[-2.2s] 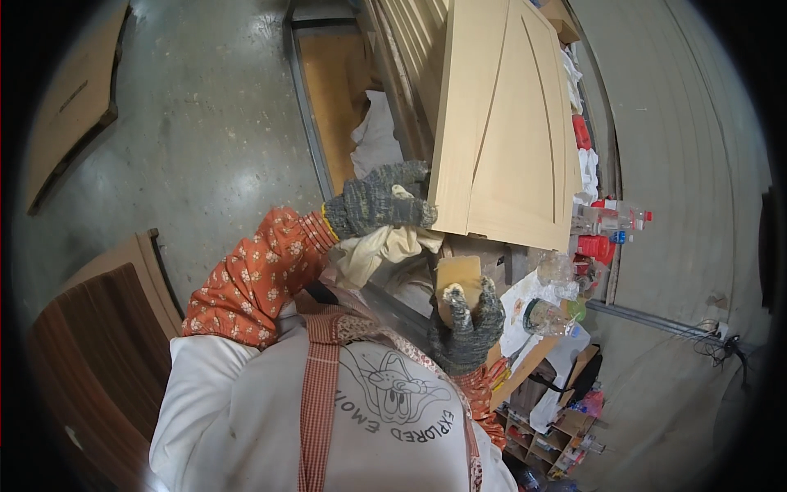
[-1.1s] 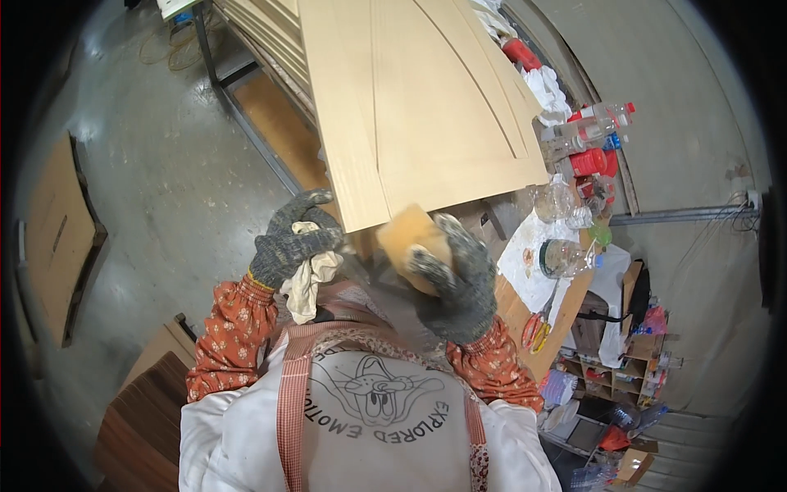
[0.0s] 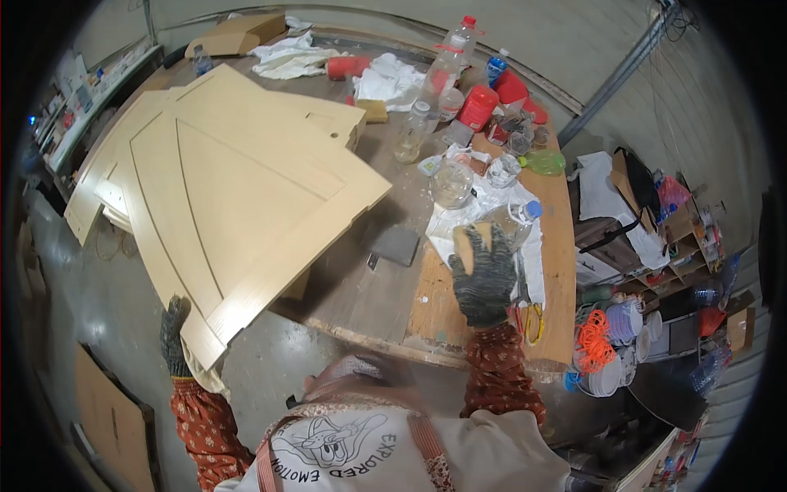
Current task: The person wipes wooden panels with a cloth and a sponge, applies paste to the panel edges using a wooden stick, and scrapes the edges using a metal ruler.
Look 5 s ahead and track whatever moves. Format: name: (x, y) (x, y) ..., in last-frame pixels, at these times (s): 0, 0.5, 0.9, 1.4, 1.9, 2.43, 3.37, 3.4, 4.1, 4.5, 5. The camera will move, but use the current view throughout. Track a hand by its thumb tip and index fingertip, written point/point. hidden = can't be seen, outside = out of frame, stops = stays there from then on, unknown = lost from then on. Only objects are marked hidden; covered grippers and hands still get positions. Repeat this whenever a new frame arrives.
yellow sponge: (473, 244) (455, 245) stops
cream wiping cloth: (207, 373) (209, 369) (211, 371) (301, 286) (395, 205) (423, 166) (404, 167) (407, 165) (340, 289) (378, 373) (375, 376)
clear plastic cover: (451, 184) (451, 184) (451, 184) (451, 184) (440, 193) (436, 161) hidden hidden (394, 192) stops
small cup of paste: (450, 189) (450, 189) (450, 189) (450, 189) (450, 189) (450, 189) (460, 188) (463, 187) (419, 296) (400, 307) (383, 310)
flat paste-coated spreading stick: hidden hidden hidden hidden hidden hidden (494, 175) (496, 177) (442, 253) (401, 307) (387, 312)
left hand: (174, 312)/(182, 297) (175, 306)/(193, 288) (212, 331)/(173, 314) (113, 243)/(104, 213) (432, 206)/(459, 164) (436, 179)/(465, 130) (452, 205)/(459, 171) (457, 203)/(465, 169) (421, 315)/(413, 266) (415, 324)/(389, 280) (386, 334)/(374, 294)
right hand: (453, 259)/(467, 230) (479, 191)/(486, 171) (499, 173)/(495, 162) (490, 201)/(483, 189) (536, 203)/(530, 192) (520, 188)/(516, 175) (544, 187)/(533, 179) (549, 188)/(537, 181) (431, 315)/(435, 295) (423, 328)/(413, 305) (413, 331)/(404, 320)

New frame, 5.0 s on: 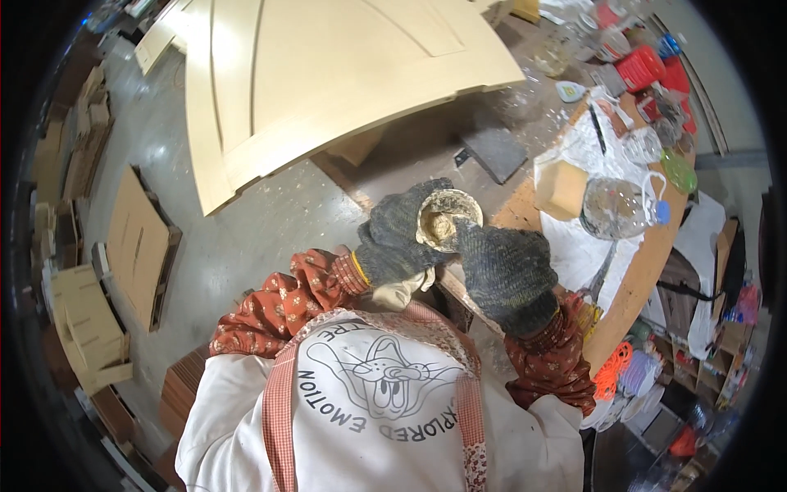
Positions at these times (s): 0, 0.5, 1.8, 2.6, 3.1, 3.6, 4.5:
cream wiping cloth: (400, 290) (340, 306) (281, 292) stops
small cup of paste: (449, 220) (356, 240) (270, 220) stops
flat paste-coated spreading stick: (453, 224) (347, 243) (305, 194) (304, 189) (316, 194) stops
left hand: (438, 249)/(447, 196) (375, 253)/(364, 204) (297, 233)/(275, 194) (298, 230)/(276, 197) (298, 229)/(273, 193) (301, 231)/(277, 195) (303, 232)/(277, 193)
right hand: (469, 262)/(466, 244) (373, 263)/(362, 242) (337, 229)/(327, 213) (337, 209)/(318, 196) (349, 216)/(330, 200) (349, 216)/(332, 198) (351, 229)/(327, 207)

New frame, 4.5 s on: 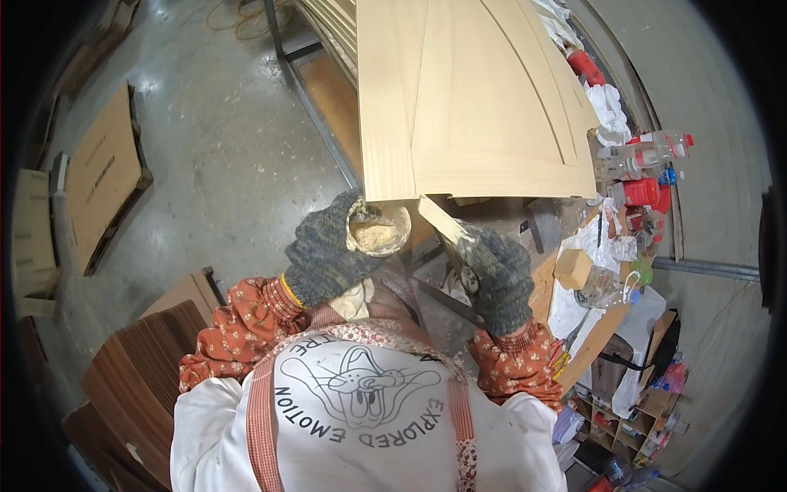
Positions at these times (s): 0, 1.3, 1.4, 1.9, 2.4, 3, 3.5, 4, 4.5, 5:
flat paste-coated spreading stick: (443, 221) (432, 208) (429, 210) (439, 222) (429, 210) (431, 223) (436, 211) (437, 211) (447, 214) (429, 247)
left hand: (393, 245)/(372, 194) (399, 250)/(387, 202) (396, 248)/(383, 201) (394, 247)/(383, 199) (395, 249)/(386, 205) (395, 251)/(383, 203) (400, 252)/(386, 203) (398, 255)/(385, 205) (397, 249)/(386, 202) (395, 253)/(388, 208)
right hand: (459, 258)/(452, 234) (417, 264)/(424, 236) (410, 268)/(424, 239) (423, 285)/(431, 255) (420, 273)/(426, 250) (427, 276)/(430, 246) (428, 281)/(432, 238) (422, 279)/(431, 243) (431, 276)/(436, 251) (437, 275)/(439, 255)

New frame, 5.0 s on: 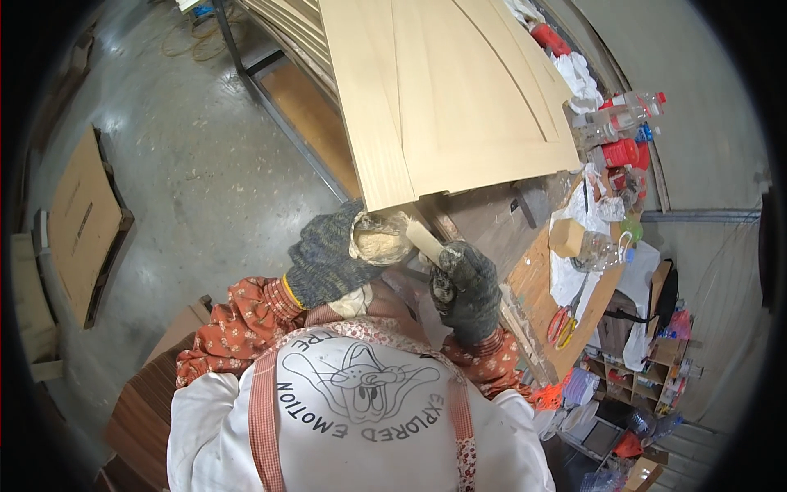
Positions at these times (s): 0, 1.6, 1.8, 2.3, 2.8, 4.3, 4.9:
cream wiping cloth: (352, 301) (544, 241) (524, 229) (498, 348) (423, 337) (352, 351) (428, 358)
small cup of paste: (382, 237) (594, 193) (572, 189) (581, 190) stops
flat paste-coated spreading stick: (424, 241) (573, 322) (566, 329) (537, 262) (445, 238) (404, 267) (483, 277)
small metal scraper blade: (514, 205) (514, 205) (514, 205) (514, 205) (514, 205) (460, 238) (567, 292)
left hand: (390, 251)/(376, 208) (579, 204)/(580, 171) (558, 198)/(553, 164) (530, 301)/(524, 290) (445, 279)/(444, 274) (384, 305)/(394, 287) (468, 313)/(464, 303)
right hand: (436, 267)/(435, 247) (557, 350)/(563, 339) (552, 355)/(557, 344) (533, 298)/(531, 270) (491, 293)/(502, 248) (453, 283)/(459, 249) (566, 311)/(568, 294)

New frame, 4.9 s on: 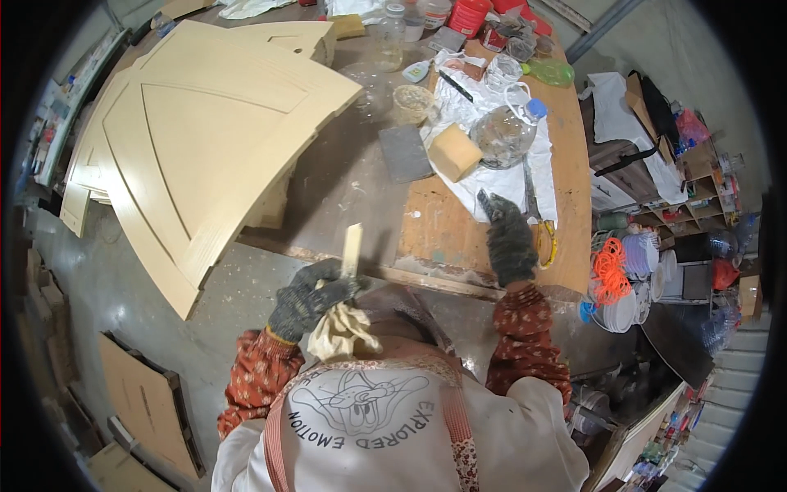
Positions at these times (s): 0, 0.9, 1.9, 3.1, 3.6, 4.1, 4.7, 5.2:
cream wiping cloth: (341, 333) (411, 241) (417, 214) (384, 283) (411, 270) (425, 274) (432, 280) (431, 279)
flat paste-coated spreading stick: (352, 250) (448, 168) (431, 134) (417, 204) (447, 197) (459, 208) stops
small metal scraper blade: (482, 196) hidden (451, 194) (433, 199) (457, 219) (478, 237) hidden hidden
left hand: (350, 285)/(355, 276) (427, 191)/(425, 172) (417, 171)/(422, 162) (407, 236)/(408, 221) (424, 229)/(437, 222) (450, 223)/(452, 225) (437, 244)/(453, 233) (437, 242)/(451, 237)
right hand: (493, 214)/(486, 196) (416, 268)/(414, 261) (459, 228)/(454, 209) (454, 228)/(446, 211) (445, 248)/(443, 239) (497, 258)/(494, 243) (470, 246)/(467, 237) (472, 242)/(472, 233)

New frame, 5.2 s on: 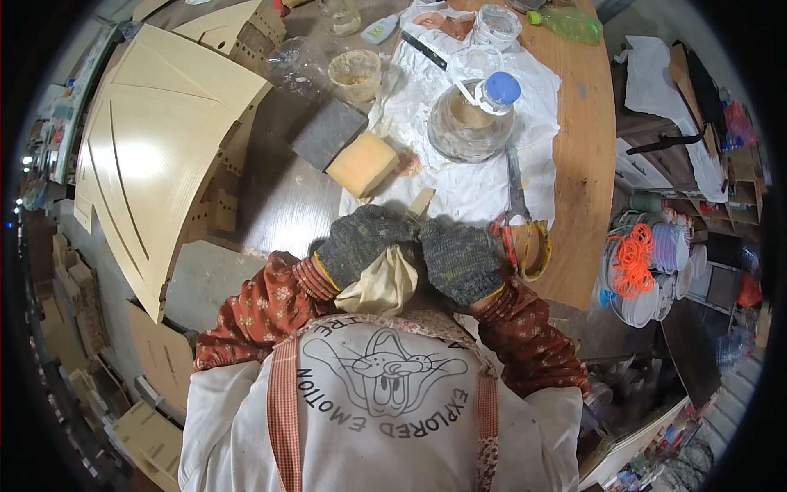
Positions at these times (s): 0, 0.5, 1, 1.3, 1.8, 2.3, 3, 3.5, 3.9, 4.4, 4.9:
cream wiping cloth: (380, 283) (382, 286) (383, 286) (385, 285) (383, 281) (377, 280) (375, 285) (376, 288) (372, 287) (366, 288) (358, 296)
flat paste-coated spreading stick: (419, 204) (422, 199) (422, 204) (419, 204) (420, 206) (414, 201) (413, 203) (416, 207) (411, 210) (411, 208) (402, 210)
small metal scraper blade: hidden hidden hidden (422, 191) (430, 197) (439, 196) hidden hidden (429, 201) (434, 196) (421, 203)
left hand: (391, 241)/(410, 234) (393, 243)/(410, 229) (391, 244)/(412, 234) (393, 243)/(413, 233) (389, 238)/(409, 231) (399, 238)/(414, 223) (380, 245)/(400, 233) (383, 251)/(402, 239) (380, 252)/(398, 240) (374, 238)/(393, 225) (374, 251)/(365, 222)
right hand: (433, 244)/(435, 231) (426, 232)/(430, 222) (447, 233)/(452, 223) (435, 224)/(436, 215) (442, 233)/(447, 220) (446, 230)/(451, 220) (414, 254)/(414, 236) (425, 241)/(428, 231) (436, 227)/(440, 220) (443, 225)/(448, 218) (432, 237)/(435, 226)

